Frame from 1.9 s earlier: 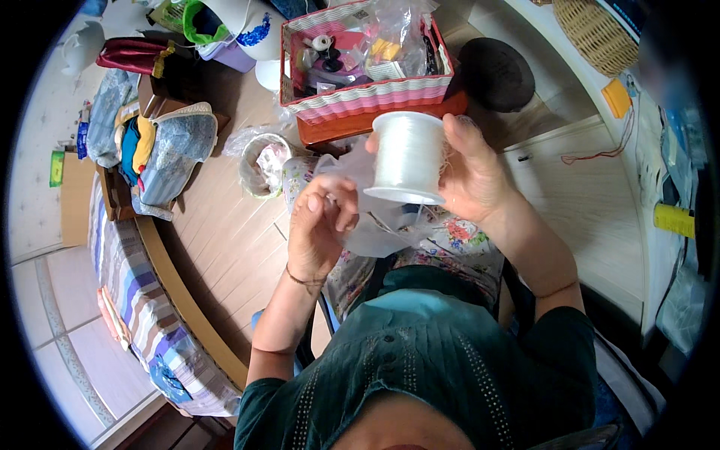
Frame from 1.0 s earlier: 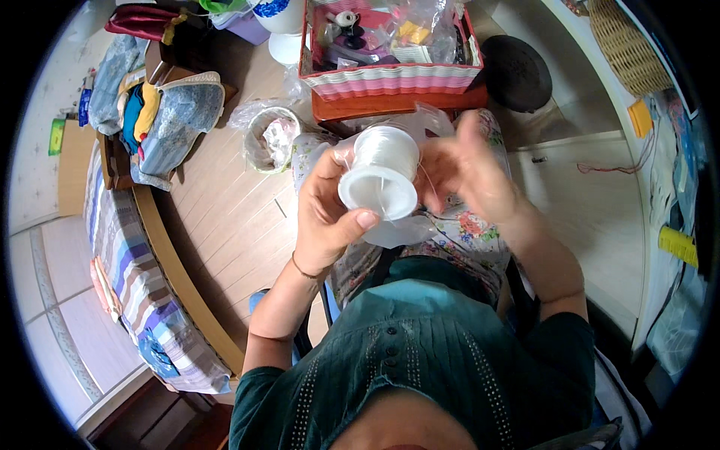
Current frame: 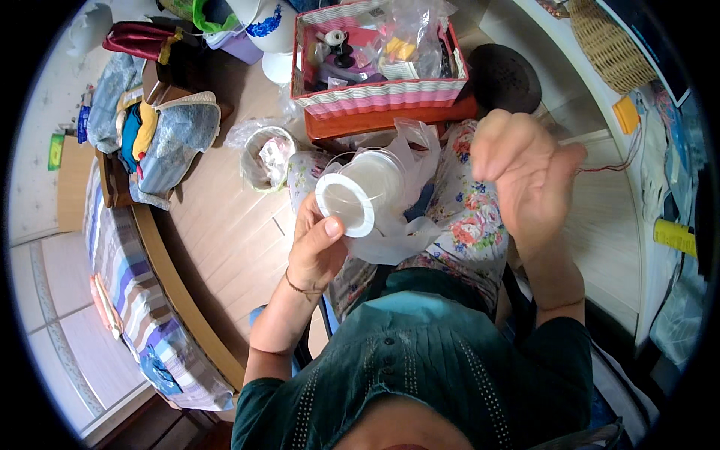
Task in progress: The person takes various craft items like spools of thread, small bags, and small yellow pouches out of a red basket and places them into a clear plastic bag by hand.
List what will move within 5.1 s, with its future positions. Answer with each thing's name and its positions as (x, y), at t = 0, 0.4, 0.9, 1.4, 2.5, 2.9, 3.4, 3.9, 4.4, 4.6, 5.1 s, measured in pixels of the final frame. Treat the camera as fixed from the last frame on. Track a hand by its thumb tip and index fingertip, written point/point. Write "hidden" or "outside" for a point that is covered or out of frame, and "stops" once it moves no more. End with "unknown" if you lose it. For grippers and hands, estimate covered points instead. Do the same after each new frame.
white spool of clear thread: (362, 191) (376, 200) (400, 231) (391, 210) (398, 209) (391, 215) (361, 197) (364, 200) (363, 197) (367, 193) (384, 189)
translucent plastic bag: (403, 214) (410, 179) (367, 178) (418, 169) (362, 167) (379, 166) (405, 200) (398, 234) (411, 200) (412, 195) (382, 147)
left hand: (334, 222)/(353, 173) (356, 232)/(365, 180) (386, 260)/(388, 201) (374, 240)/(380, 188) (386, 236)/(376, 191) (374, 238)/(373, 184) (317, 211)/(356, 177) (313, 207)/(361, 178) (310, 208)/(356, 178) (321, 204)/(359, 177) (378, 212)/(361, 177)
right hand: (575, 156)/(493, 165) (449, 270)/(442, 175) (418, 212)/(407, 196) (612, 99)/(596, 83) (441, 215)/(399, 155) (425, 234)/(399, 182) (459, 164)/(428, 165) (418, 214)/(404, 126) (503, 170)/(491, 203) (590, 127)/(564, 169) (409, 231)/(427, 182)

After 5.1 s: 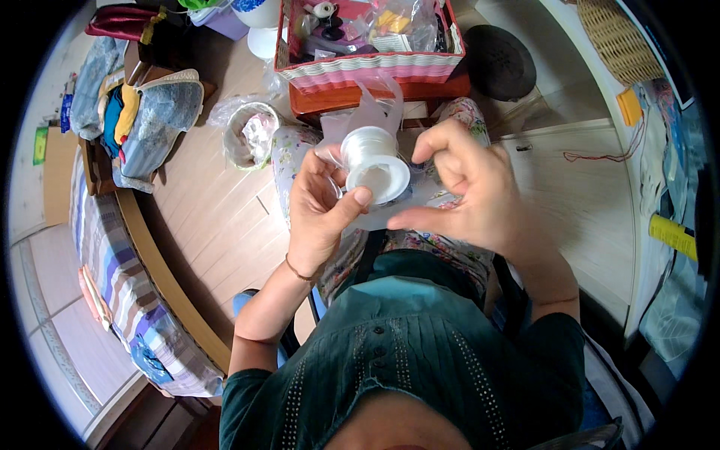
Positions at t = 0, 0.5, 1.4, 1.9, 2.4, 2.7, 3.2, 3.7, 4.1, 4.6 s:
white spool of clear thread: (375, 164) (378, 164) (321, 149) (327, 157) (325, 156) (342, 162) (344, 154) (259, 137) (299, 148) (351, 160)
translucent plastic bag: (374, 118) (363, 117) (376, 157) (367, 140) (272, 113) (300, 123) (321, 111) (312, 155) (338, 168) (382, 180)
left hand: (368, 190)/(349, 152) (382, 197)/(349, 156) (280, 159)/(312, 131) (292, 179)/(312, 125) (323, 195)/(288, 134) (335, 199)/(308, 142) (341, 191)/(312, 131) (219, 179)/(252, 118) (250, 184)/(279, 110) (309, 187)/(318, 117)
right hand: (403, 212)/(425, 158) (413, 177)/(426, 165) (517, 144)/(526, 145) (660, 163)/(653, 163) (585, 132)/(592, 130) (639, 137)/(641, 137) (661, 158)/(662, 156) (444, 187)/(461, 182) (433, 241)/(405, 202) (418, 220)/(437, 27)

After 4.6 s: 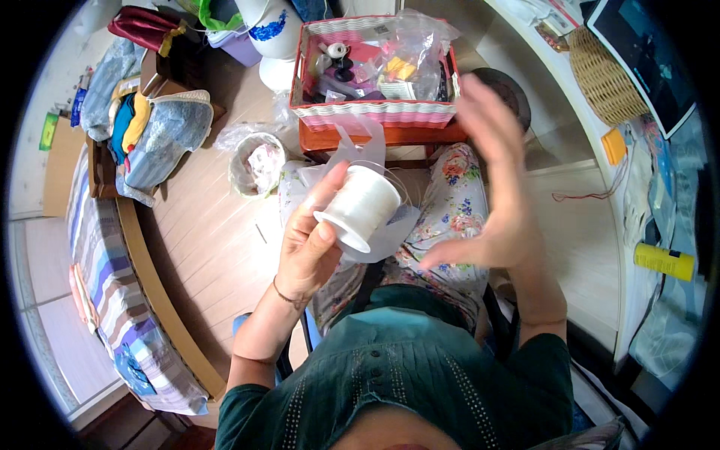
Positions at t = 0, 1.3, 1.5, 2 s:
translucent plastic bag: (385, 225) (394, 195) (388, 168) (377, 141)
left hand: (327, 228)/(333, 166) (288, 168)/(339, 154) (301, 136)/(347, 123) (313, 113)/(330, 109)

